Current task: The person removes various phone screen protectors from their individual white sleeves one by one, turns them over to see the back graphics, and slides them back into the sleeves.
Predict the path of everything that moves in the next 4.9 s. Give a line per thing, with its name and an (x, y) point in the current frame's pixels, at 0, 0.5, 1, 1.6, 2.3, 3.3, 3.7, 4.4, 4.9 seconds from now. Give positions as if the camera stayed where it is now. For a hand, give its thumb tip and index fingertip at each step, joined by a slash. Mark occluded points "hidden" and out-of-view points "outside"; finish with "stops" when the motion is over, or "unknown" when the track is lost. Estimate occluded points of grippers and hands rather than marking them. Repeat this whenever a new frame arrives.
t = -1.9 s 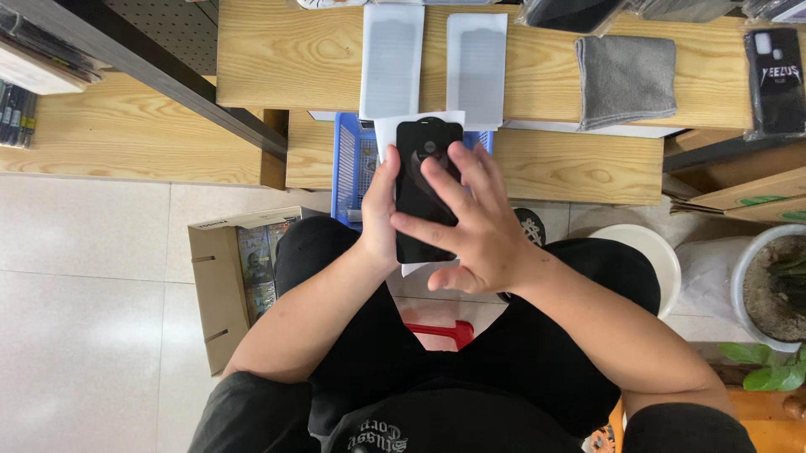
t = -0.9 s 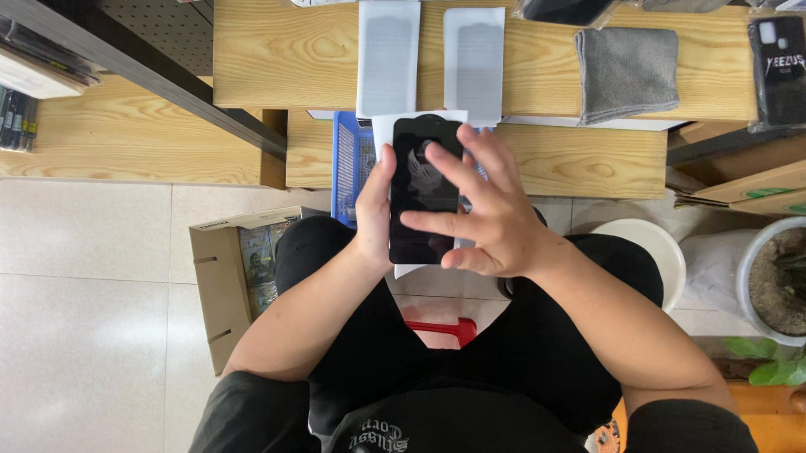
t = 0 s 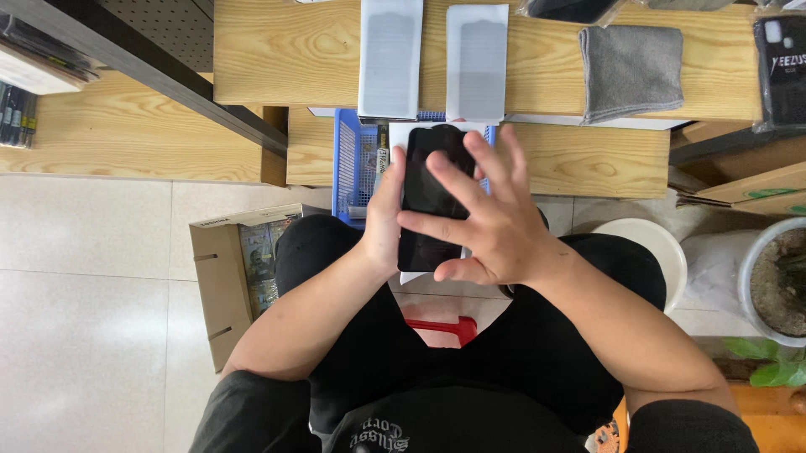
black screen protector with wing graphic: (435, 198) (456, 224) (454, 215) (448, 196) (387, 154) (384, 153) (375, 153) (393, 157) (413, 163)
white protector sleeve: (431, 201) (452, 220) (450, 214) (437, 200) (379, 158) (378, 162) (374, 163) (381, 170) (391, 179)
left hand: (395, 147)/(470, 147) (444, 175)/(496, 194) (426, 170)/(478, 152) (407, 148)/(476, 150) (335, 117)/(408, 102) (320, 120)/(351, 79) (312, 119)/(351, 82) (342, 118)/(363, 86) (387, 130)/(394, 90)
right hand: (440, 280)/(398, 215) (488, 232)/(454, 157) (477, 224)/(455, 146) (491, 196)/(481, 120) (462, 260)/(427, 184) (455, 280)/(413, 216) (472, 267)/(436, 196) (456, 290)/(415, 225) (459, 289)/(415, 231)

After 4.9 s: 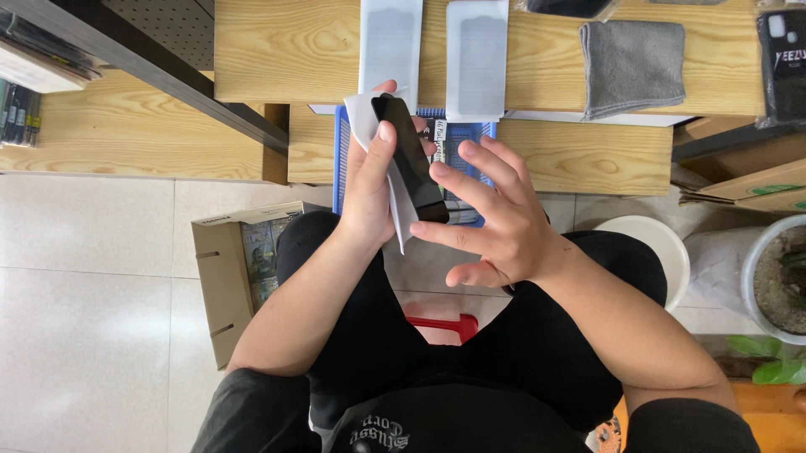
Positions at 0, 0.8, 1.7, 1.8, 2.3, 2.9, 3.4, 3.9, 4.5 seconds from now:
black screen protector with wing graphic: (411, 160) (460, 194) (495, 167) (512, 157) (536, 153) (546, 157) (540, 165) (550, 166) (589, 128)
white protector sleeve: (389, 176) (440, 188) (428, 169) (419, 159) (432, 154) (442, 167) (444, 179) (450, 174) (468, 162)
left hand: (384, 126)/(392, 87) (484, 208)/(468, 127) (421, 150)/(442, 108) (418, 136)/(450, 136) (427, 127)/(419, 132) (435, 160)/(433, 175) (445, 167)/(443, 189) (452, 170)/(443, 184) (457, 173)/(455, 168)
right hand: (456, 286)/(412, 228) (509, 208)/(472, 141) (546, 117)/(480, 110) (578, 110)/(483, 114) (614, 125)/(495, 122) (608, 111)/(513, 110) (603, 113)/(509, 97) (627, 131)/(514, 96) (684, 111)/(640, 36)

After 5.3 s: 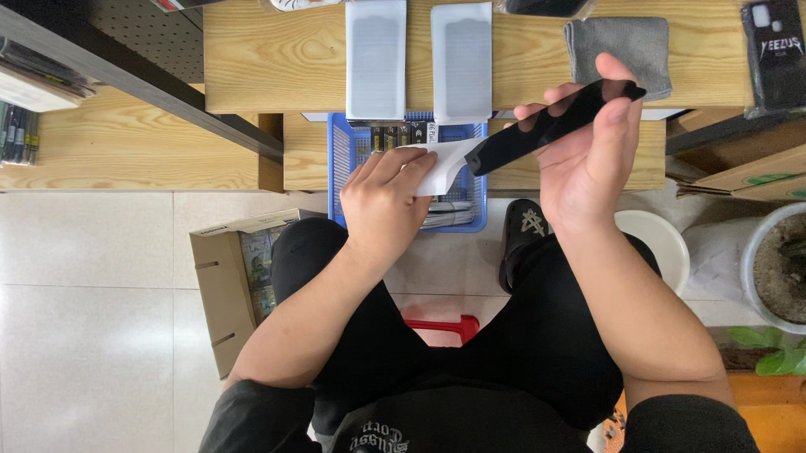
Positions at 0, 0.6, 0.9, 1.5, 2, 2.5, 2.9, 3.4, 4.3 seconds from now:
black screen protector with wing graphic: (554, 126) (458, 140) hidden hidden hidden hidden hidden hidden hidden
white protector sleeve: (442, 166) (447, 186) (445, 199) (445, 215) (454, 199) (434, 167) (410, 176) (456, 205) (425, 147)
left hand: (415, 181)/(432, 155) (453, 185)/(443, 190) (462, 182)/(455, 198) (460, 195)/(459, 196) (469, 183)/(468, 187) (436, 140)/(436, 151) (346, 116)/(373, 102) (462, 199)/(457, 183) (419, 151)/(389, 107)
right hand: (620, 103)/(599, 64) (476, 160)/(475, 115) (472, 161)/(470, 129) (470, 177)/(468, 152) (478, 168)/(476, 155) (452, 188)/(447, 165) (410, 240)/(413, 257) (484, 149)/(476, 175) (435, 179)/(434, 187)

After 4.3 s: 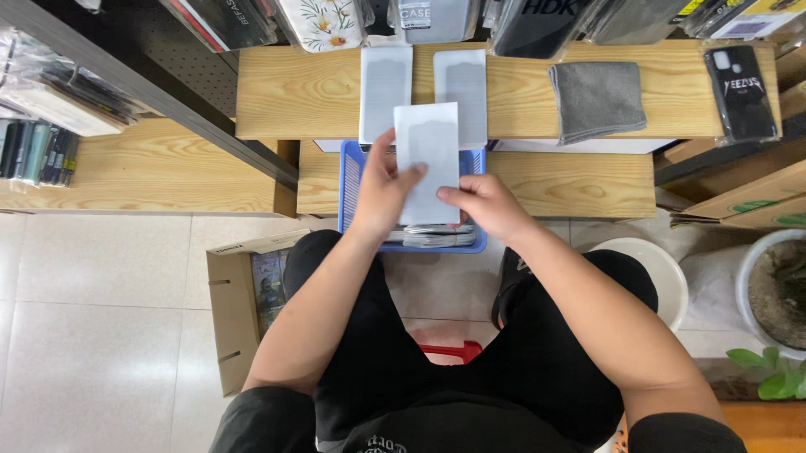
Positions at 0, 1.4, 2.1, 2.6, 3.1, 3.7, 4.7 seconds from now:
white protector sleeve: (428, 164) (385, 90) stops
white protector sleeve: (461, 96) (476, 99) (453, 149) (442, 147) (447, 143) (429, 157) (428, 182)
left hand: (423, 167)/(397, 131) (482, 179)/(474, 138) (495, 442)/(557, 423) unknown
right hand: (437, 192)/(435, 199) (480, 121)/(485, 125) (468, 187)/(489, 202) (461, 182)/(467, 189) (465, 180)/(468, 183) (450, 201)/(447, 199) (426, 230)/(427, 239)

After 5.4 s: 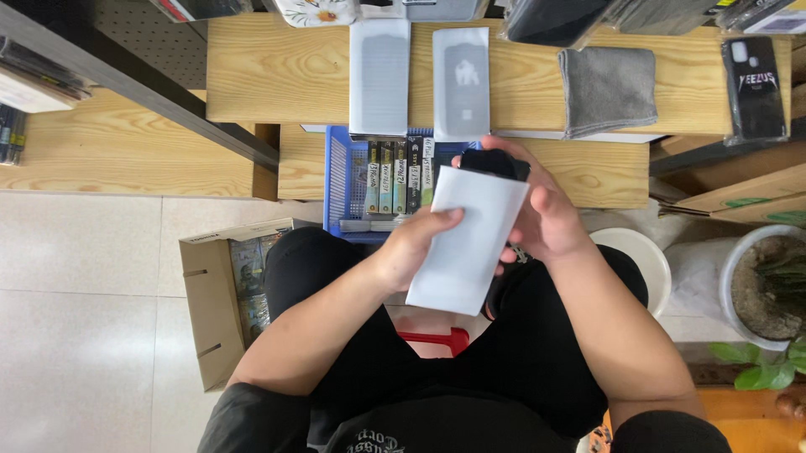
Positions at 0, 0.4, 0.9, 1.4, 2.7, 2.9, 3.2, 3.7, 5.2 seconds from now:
white protector sleeve: (466, 240) (491, 274) (496, 282) (460, 268) (447, 244) (446, 240) (427, 228) (406, 213) (448, 247)
black screen protector with wing graphic: (492, 166) (525, 195) (545, 191) (476, 248) (455, 233) (453, 232) (433, 222) (414, 207) (453, 246)
left hand: (473, 212)/(502, 214) (489, 255)/(539, 251) (481, 229)/(552, 254) (450, 203)/(514, 227) (418, 184)/(489, 199) (419, 188)/(484, 195) (399, 177)/(463, 175) (369, 156)/(441, 157) (431, 199)/(485, 227)
right hand: (545, 195)/(484, 140) (576, 175)/(516, 148) (635, 128)/(566, 117) (536, 166)/(481, 161) (492, 231)/(484, 150) (482, 239)/(468, 164) (443, 281)/(421, 215) (430, 328)/(396, 269) (482, 264)/(447, 201)

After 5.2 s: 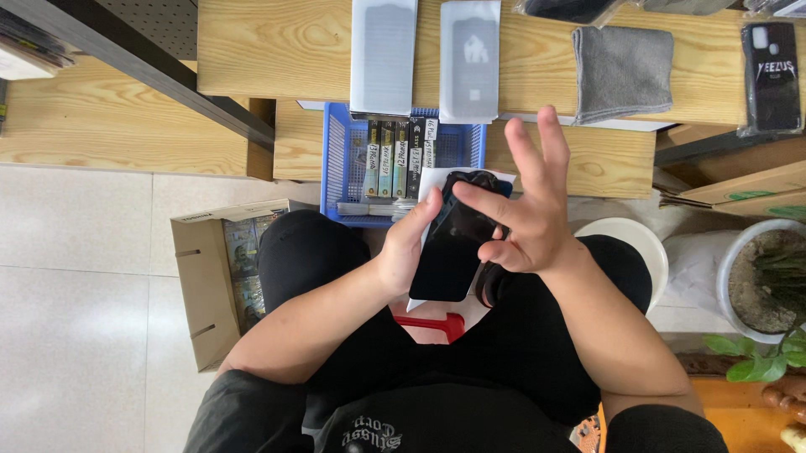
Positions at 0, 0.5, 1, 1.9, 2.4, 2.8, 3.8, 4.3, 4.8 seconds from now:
white protector sleeve: (453, 237) (419, 204) (447, 226) (443, 225) (438, 213) (386, 174) (380, 167) (374, 171) (384, 175)
black screen protector with wing graphic: (458, 235) (429, 194) (451, 223) (454, 222) (448, 209) (399, 164) (389, 157) (377, 160) (394, 164)
left hand: (437, 185)/(494, 216) (383, 147)/(453, 138) (431, 170)/(485, 177) (424, 183)/(483, 182) (419, 154)/(464, 164) (343, 120)/(421, 121) (324, 119)/(352, 80) (306, 119)/(347, 84) (330, 122)/(367, 96)
right hand: (489, 256)/(455, 188) (439, 329)/(398, 268) (463, 273)/(423, 211) (505, 225)/(496, 147) (489, 233)/(483, 131) (465, 252)/(439, 176) (444, 294)/(411, 233) (469, 272)/(443, 207) (451, 290)/(422, 231)

